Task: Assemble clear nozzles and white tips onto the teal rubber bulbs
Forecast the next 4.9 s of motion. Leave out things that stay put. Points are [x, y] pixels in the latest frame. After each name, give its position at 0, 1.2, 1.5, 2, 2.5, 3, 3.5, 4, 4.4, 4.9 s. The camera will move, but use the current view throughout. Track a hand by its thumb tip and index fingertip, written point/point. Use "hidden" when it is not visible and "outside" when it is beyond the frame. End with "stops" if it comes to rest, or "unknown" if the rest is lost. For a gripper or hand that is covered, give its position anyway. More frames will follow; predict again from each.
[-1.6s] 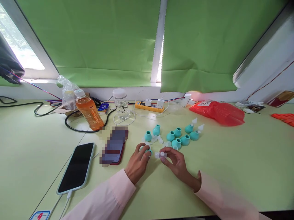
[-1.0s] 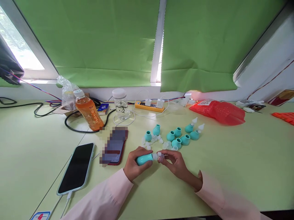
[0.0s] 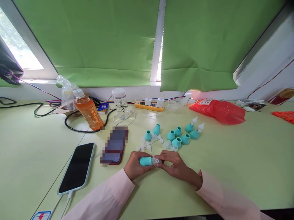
teal rubber bulb: [145, 161] [147, 164] [146, 163] [137, 155] [141, 157] [143, 161] stops
clear nozzle: [155, 161] [156, 162] [156, 159] [147, 148] [152, 154] [153, 157] stops
left hand: [155, 167]/[153, 160] [156, 167]/[156, 162] [156, 163]/[154, 156] [147, 154]/[145, 150] [150, 159]/[149, 156] [152, 161]/[152, 157] [151, 162]/[152, 151] [152, 161]/[153, 151] [153, 161]/[155, 153] [154, 162]/[154, 154]
right hand: [158, 166]/[154, 159] [156, 166]/[153, 163] [160, 157]/[154, 152] [153, 161]/[148, 152] [162, 151]/[160, 151] [160, 155]/[159, 151] [161, 157]/[158, 151] [161, 153]/[159, 152] [161, 151]/[161, 153] [162, 158]/[159, 156]

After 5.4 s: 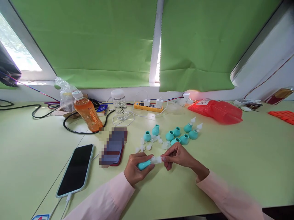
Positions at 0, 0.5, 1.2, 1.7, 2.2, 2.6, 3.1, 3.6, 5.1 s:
teal rubber bulb: [144, 165] [145, 167] [143, 165] [144, 163] [143, 162] [143, 162] [145, 163] [144, 169] [167, 126]
clear nozzle: [154, 160] [155, 162] [154, 160] [155, 159] [154, 161] [154, 160] [155, 158] [153, 159] [169, 121]
white pointed tip: [159, 159] [161, 160] [159, 159] [161, 158] [160, 161] [160, 160] [162, 156] [159, 155] [170, 117]
left hand: [155, 165]/[155, 158] [154, 168]/[157, 159] [154, 165]/[156, 157] [155, 164]/[155, 157] [154, 163]/[154, 162] [157, 165]/[155, 163] [157, 164]/[158, 155] [153, 167]/[155, 156] [140, 154]/[147, 148]
right hand: [163, 161]/[160, 161] [166, 164]/[162, 162] [164, 160]/[163, 162] [162, 160]/[159, 156] [160, 167]/[157, 160] [159, 166]/[157, 160] [161, 163]/[156, 153] [157, 157]/[155, 166] [154, 150]/[150, 147]

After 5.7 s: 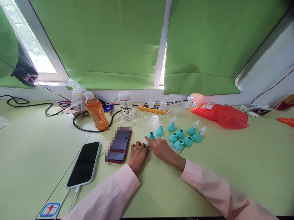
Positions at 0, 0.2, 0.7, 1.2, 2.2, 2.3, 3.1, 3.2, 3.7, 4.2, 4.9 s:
clear nozzle: hidden hidden hidden hidden [149, 145] [155, 147] [158, 155] [158, 156] [158, 154] [159, 154] [159, 158]
left hand: [147, 151]/[149, 148] [146, 150]/[148, 151] [143, 150]/[146, 151] [141, 150]/[144, 151] [143, 145]/[141, 143] [146, 147]/[144, 145] [155, 156]/[152, 153] [155, 156]/[152, 152] [150, 160]/[155, 151] [150, 161]/[153, 151] [153, 153]/[151, 149]
right hand: [149, 145]/[145, 138] [148, 144]/[146, 142] [151, 147]/[152, 148] [144, 145]/[142, 145] [147, 148]/[146, 142] [154, 148]/[152, 143] [158, 158]/[159, 152] [158, 158]/[159, 154] [159, 157]/[161, 153] [159, 157]/[162, 153] [159, 163]/[162, 156]

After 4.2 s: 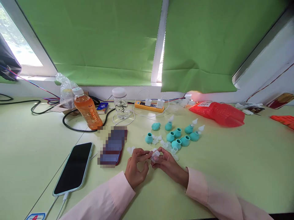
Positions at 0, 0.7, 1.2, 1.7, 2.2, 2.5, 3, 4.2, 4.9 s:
teal rubber bulb: [176, 144] [176, 144] [176, 144] [177, 144] [180, 140] [168, 159] [166, 164] [166, 167] [150, 167]
clear nozzle: [155, 156] [156, 160] [155, 166] [152, 161] [152, 160] [153, 162] [154, 162] [157, 169] [147, 153]
left hand: [146, 163]/[149, 153] [149, 156]/[148, 150] [154, 165]/[155, 167] [152, 163]/[152, 162] [152, 162]/[153, 159] [152, 162]/[153, 158] [157, 169]/[155, 161] [157, 172]/[160, 167] [149, 155]/[152, 152]
right hand: [156, 159]/[158, 154] [155, 166]/[158, 158] [153, 171]/[155, 165] [177, 141]/[181, 136] [178, 143]/[183, 141] [164, 162]/[165, 158] [163, 164]/[161, 162] [161, 178]/[164, 167] [161, 171]/[158, 154]

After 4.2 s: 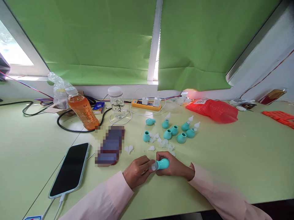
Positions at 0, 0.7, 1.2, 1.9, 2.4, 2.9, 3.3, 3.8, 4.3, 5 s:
teal rubber bulb: [163, 164] [147, 165] [139, 167] [142, 169] [142, 168] [142, 165] [144, 166] [185, 146] [175, 141] [174, 140]
clear nozzle: [154, 166] [144, 151] [145, 153] [151, 160] [151, 162] [151, 163] [152, 163] [188, 140] [180, 138] [178, 136]
white pointed tip: [152, 149] [152, 149] [154, 151] [157, 156] [156, 158] [156, 159] [158, 160] [188, 136] [182, 135] [180, 132]
left hand: [154, 169]/[157, 165] [146, 154]/[149, 150] [148, 155]/[147, 153] [153, 165]/[153, 165] [153, 167]/[156, 165] [153, 168]/[155, 162] [155, 170]/[158, 163] [143, 151]/[146, 149] [141, 152]/[144, 149] [144, 152]/[144, 151]
right hand: [158, 175]/[160, 164] [158, 169]/[155, 152] [158, 153]/[151, 147] [159, 159]/[159, 153] [160, 162]/[156, 155] [158, 163]/[154, 158] [160, 164]/[157, 158] [188, 134]/[188, 133] [183, 134]/[183, 135] [169, 159]/[169, 156]

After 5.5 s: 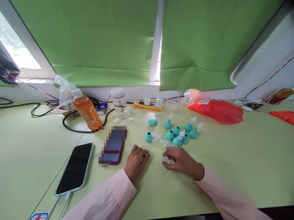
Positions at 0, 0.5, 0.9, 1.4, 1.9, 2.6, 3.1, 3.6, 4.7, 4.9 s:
teal rubber bulb: [149, 137] [149, 137] [149, 137] [149, 137] [149, 137] [149, 137] [149, 137] [150, 140] [149, 157] [149, 158]
clear nozzle: [166, 159] [156, 156] [156, 157] [155, 158] [155, 158] [158, 156] [161, 158] [165, 155] [161, 157] [160, 160]
left hand: [149, 155]/[150, 154] [150, 154]/[151, 154] [153, 157]/[154, 153] [150, 161]/[155, 153] [149, 164]/[156, 155] [153, 164]/[160, 153] [152, 145]/[146, 130] [151, 142]/[153, 133] [159, 163]/[158, 154] [162, 166]/[158, 158]
right hand: [167, 160]/[167, 160] [159, 155]/[155, 152] [159, 156]/[155, 152] [159, 157]/[156, 154] [159, 157]/[157, 155] [160, 155]/[155, 152] [162, 157]/[160, 153] [167, 156]/[166, 150] [163, 163]/[161, 152] [163, 165]/[160, 155]

